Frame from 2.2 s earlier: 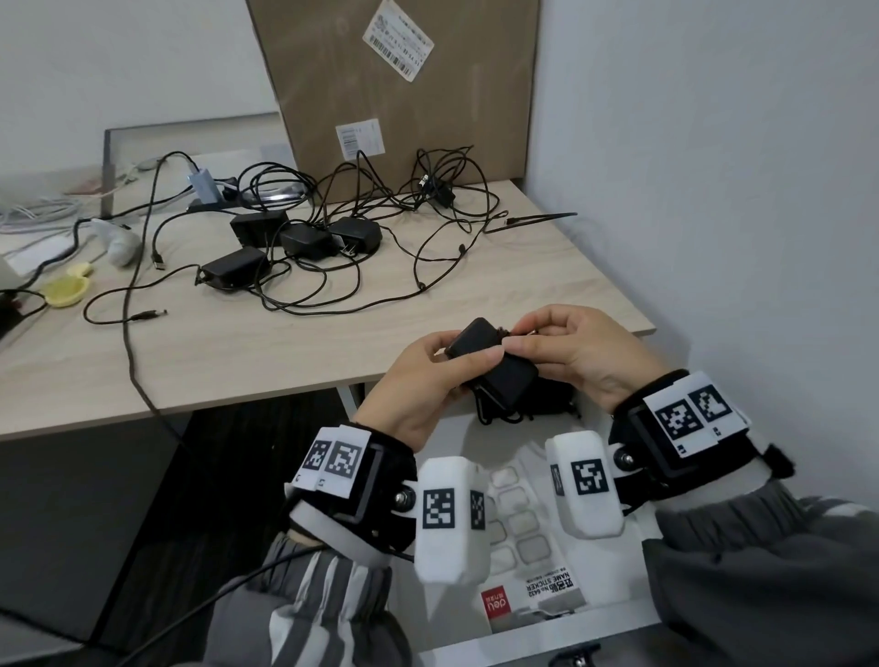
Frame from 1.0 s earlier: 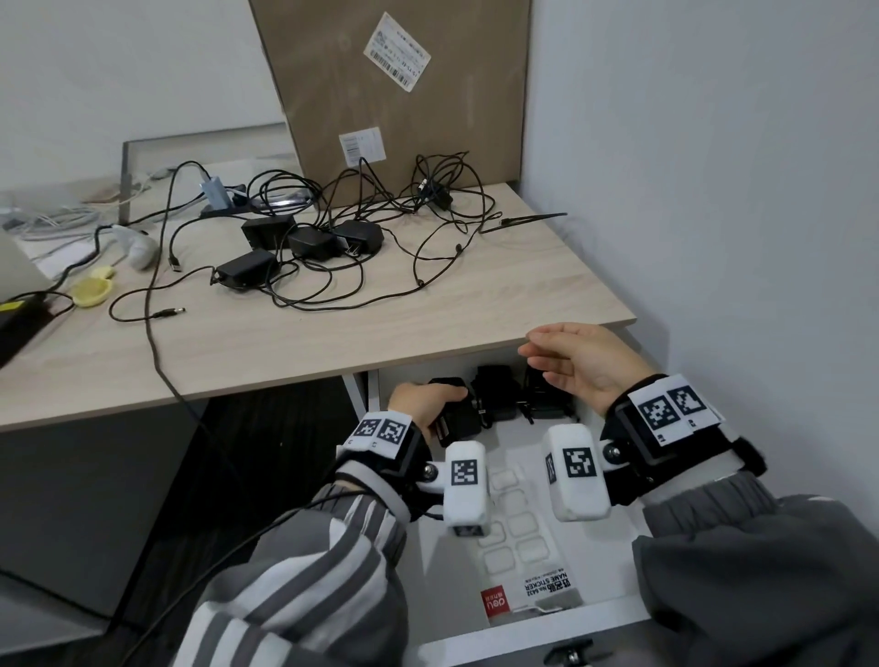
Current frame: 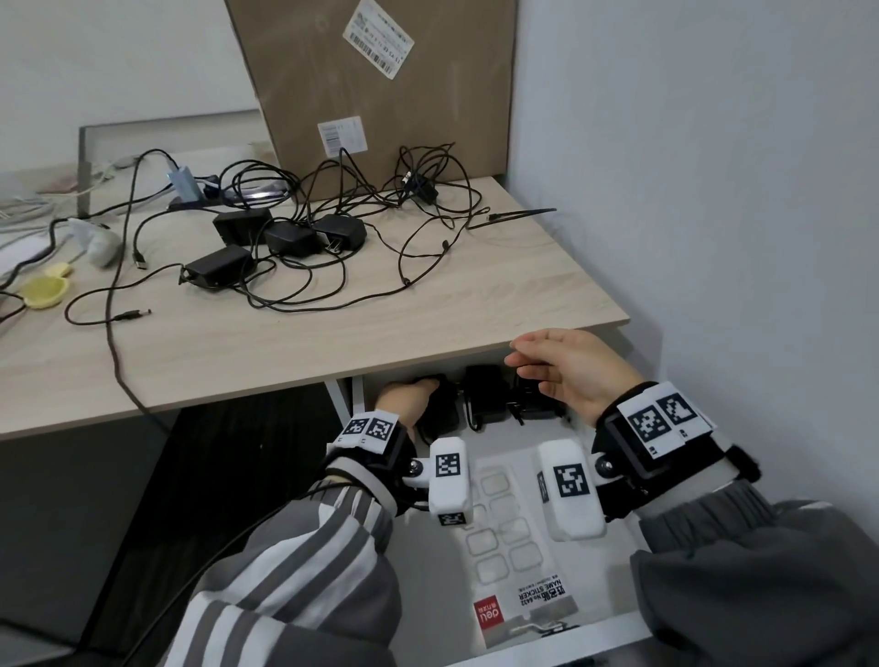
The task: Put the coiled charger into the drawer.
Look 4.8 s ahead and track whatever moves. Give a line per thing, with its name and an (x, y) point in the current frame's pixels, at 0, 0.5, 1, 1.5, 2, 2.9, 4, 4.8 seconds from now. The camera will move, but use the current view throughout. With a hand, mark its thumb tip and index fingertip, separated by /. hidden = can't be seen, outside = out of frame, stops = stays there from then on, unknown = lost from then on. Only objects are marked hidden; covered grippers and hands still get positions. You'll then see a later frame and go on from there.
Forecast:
black charger with cable: (339, 232) (339, 232) (339, 232) (339, 232) (332, 223) (442, 160) (413, 203) (339, 208)
left hand: (440, 377)/(438, 388) (447, 369)/(457, 373) (392, 260)/(405, 254) (311, 223)/(325, 213) (292, 247)/(310, 232) (445, 135)/(452, 167) (363, 171)/(388, 197) (335, 199)/(301, 186)
right hand: (518, 341)/(513, 342) (509, 343)/(503, 343) (476, 242)/(475, 244) (346, 204)/(357, 208) (329, 226)/(341, 219) (396, 192)/(431, 159) (425, 249)/(403, 260) (408, 300)/(402, 325)

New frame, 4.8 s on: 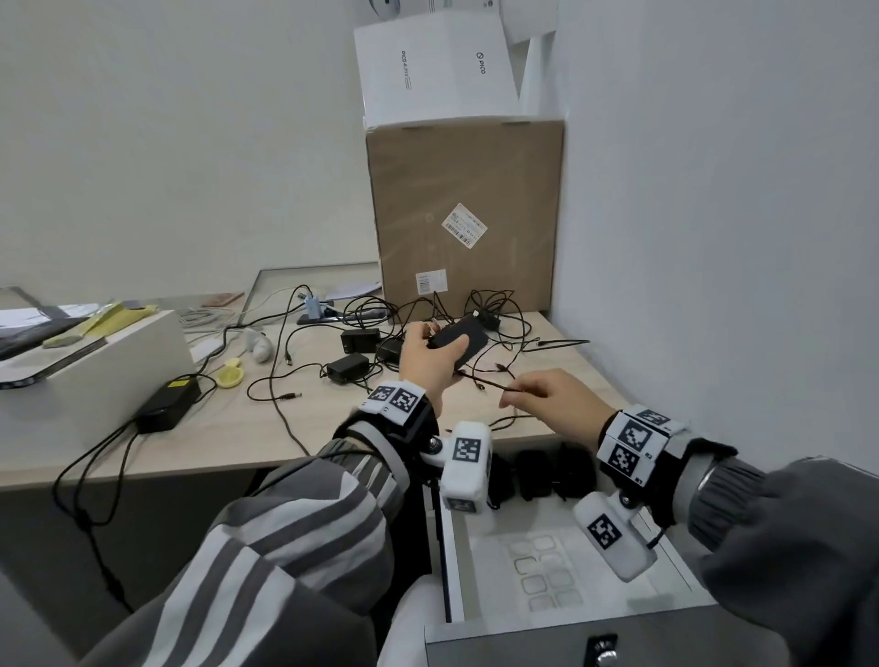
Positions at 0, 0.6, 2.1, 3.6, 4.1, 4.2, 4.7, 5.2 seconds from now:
black charger with cable: (459, 340) (520, 408) (519, 379) (494, 317) (534, 383) (536, 389) (544, 390) (534, 326)
left hand: (466, 337)/(447, 330) (516, 396)/(529, 376) (518, 363)/(512, 362) (488, 301)/(464, 302) (529, 360)/(522, 368) (529, 367)/(525, 378) (535, 369)/(545, 369) (512, 318)/(519, 316)
right hand: (503, 394)/(499, 408) (524, 368)/(530, 359) (519, 346)/(519, 340) (522, 363)/(510, 376) (539, 357)/(536, 350) (538, 361)/(535, 354) (548, 341)/(540, 337) (546, 354)/(541, 368)

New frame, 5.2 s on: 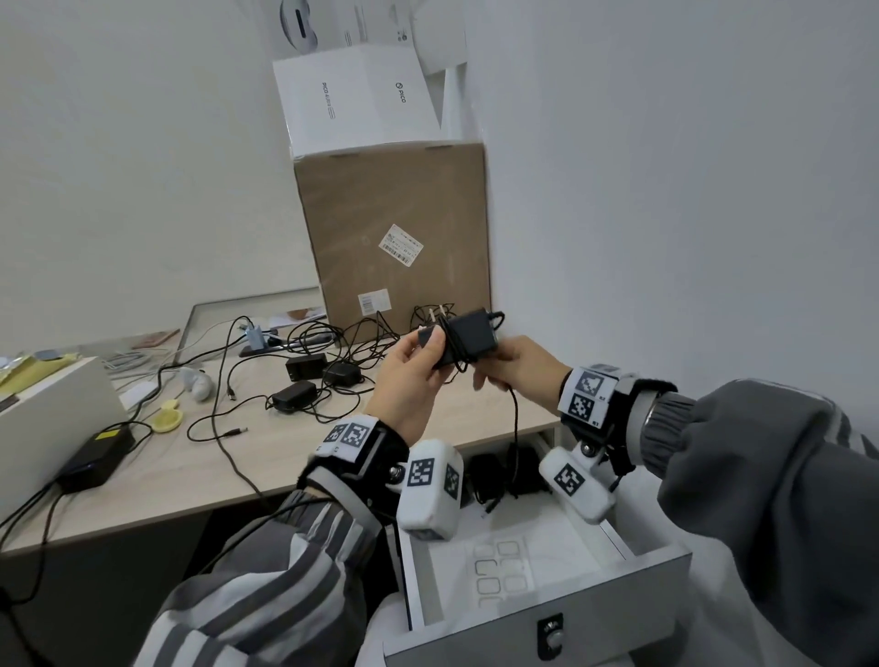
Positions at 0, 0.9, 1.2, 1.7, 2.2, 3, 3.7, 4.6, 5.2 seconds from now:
black charger with cable: (461, 338) (462, 398) (477, 400) (477, 365) (432, 386) (469, 437) (462, 430) (460, 442) (443, 495)
left hand: (439, 333)/(446, 330) (452, 379)/(461, 373) (459, 386)/(473, 375) (452, 359)/(464, 347) (424, 374)/(411, 366) (458, 416)/(464, 424) (445, 402)/(448, 427) (452, 437)/(456, 445) (447, 482)/(432, 493)
right hand: (475, 363)/(470, 376) (461, 355)/(461, 353) (480, 349)/(476, 346) (497, 356)/(478, 360) (453, 412)/(455, 420) (473, 408)/(478, 406) (452, 450)/(470, 440) (469, 423)/(457, 484) (499, 458)/(493, 467)

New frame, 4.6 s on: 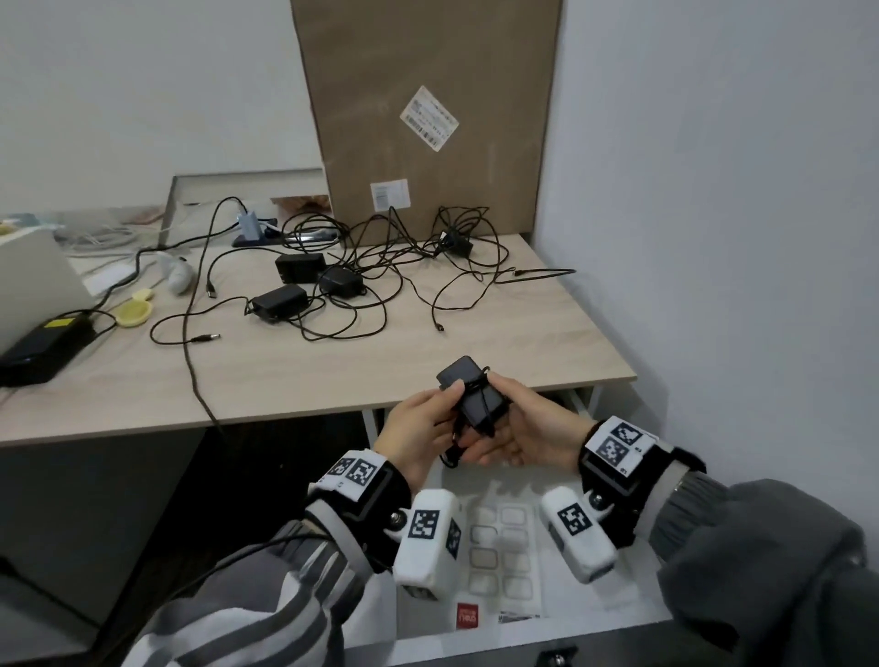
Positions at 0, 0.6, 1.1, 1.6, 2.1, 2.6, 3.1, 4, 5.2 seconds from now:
black charger with cable: (472, 393) (443, 449) hidden hidden hidden (419, 447) (418, 438) stops
black charger with cable: (279, 303) (279, 303) (279, 303) (279, 303) (279, 303) (279, 303) (279, 303) (287, 298) (394, 181)
left hand: (463, 385)/(467, 393) (450, 435)/(430, 444) (440, 425)/(425, 447) (433, 437)/(420, 423) (432, 442)/(418, 410) (403, 424)/(424, 414) (442, 356)/(453, 363) (293, 310)/(270, 307) (384, 193)/(417, 199)
right hand: (489, 371)/(461, 446) (521, 414)/(512, 424) (521, 422)/(513, 428) (520, 420)/(511, 426) (519, 420)/(512, 426) (526, 422)/(518, 428) (533, 394)/(526, 400) (420, 315)/(414, 319) (404, 318)/(389, 322)

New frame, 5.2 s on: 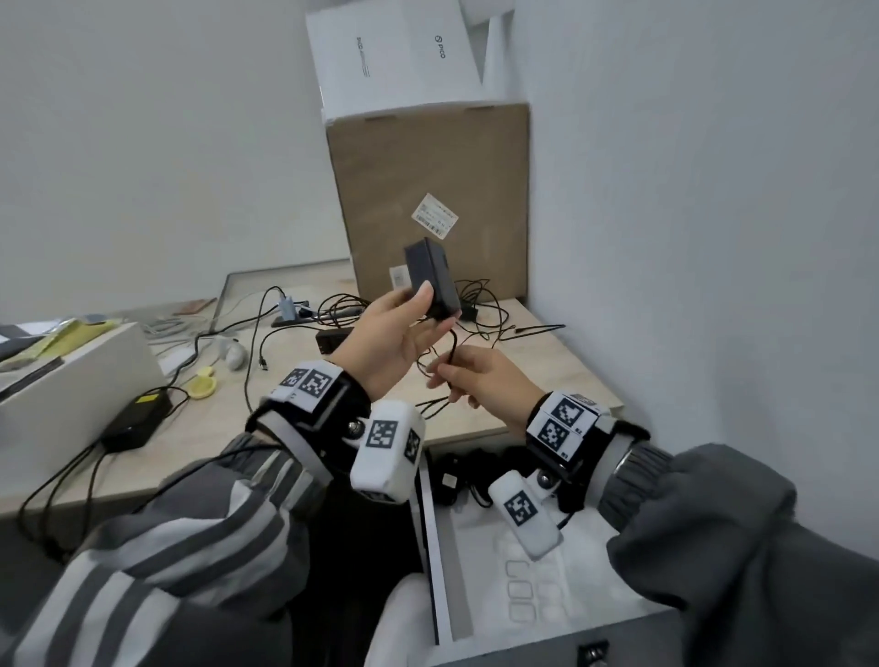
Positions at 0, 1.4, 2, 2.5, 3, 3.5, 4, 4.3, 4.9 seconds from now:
black charger with cable: (431, 278) (477, 388) (488, 399) (477, 395) (514, 415) (521, 427) (512, 424) (510, 416) (497, 397)
left hand: (426, 286)/(445, 287) (465, 382)/(484, 394) (483, 389)/(498, 402) (461, 391)/(484, 391) (508, 404)/(523, 405) (522, 399)/(540, 421) (520, 413)/(519, 418) (515, 402)/(518, 408) (487, 384)/(511, 387)
right hand: (441, 366)/(430, 370) (526, 423)/(545, 422) (528, 409)/(545, 412) (547, 378)/(549, 383) (541, 384)/(543, 395) (532, 394)/(539, 399) (530, 397)/(544, 405) (526, 400)/(534, 413) (522, 414)/(518, 418)

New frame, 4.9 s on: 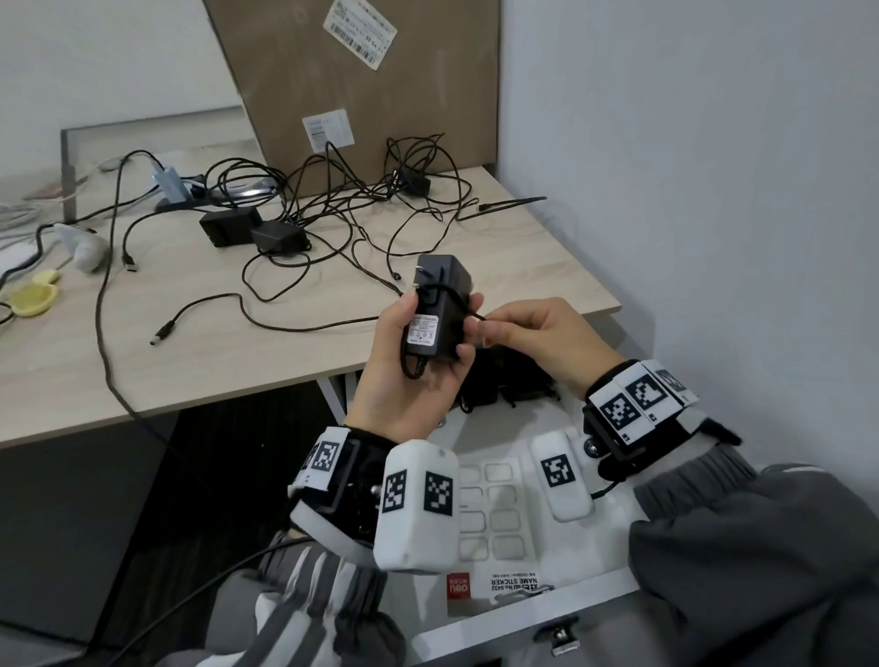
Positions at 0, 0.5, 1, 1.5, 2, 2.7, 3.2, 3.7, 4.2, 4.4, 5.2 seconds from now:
black charger with cable: (438, 307) (401, 256) (312, 220) (431, 244) (444, 268) (483, 352) (455, 311) (413, 285) (457, 315) (448, 329) (471, 362)
left hand: (419, 285)/(463, 288) (372, 235)/(434, 240) (279, 193)/(341, 197) (411, 215)/(456, 227) (418, 245)/(469, 246) (494, 337)/(497, 329) (478, 312)/(451, 287) (414, 273)/(407, 272) (453, 296)/(464, 304) (450, 312)/(466, 314) (472, 368)/(486, 347)
right hand: (480, 327)/(474, 333) (480, 341)/(468, 326) (555, 278)/(541, 266) (495, 295)/(489, 261) (493, 296)/(483, 313) (501, 314)/(499, 320) (500, 308)/(475, 284) (488, 314)/(469, 296) (491, 315)/(516, 325) (489, 334)/(506, 332) (492, 334)/(515, 336)

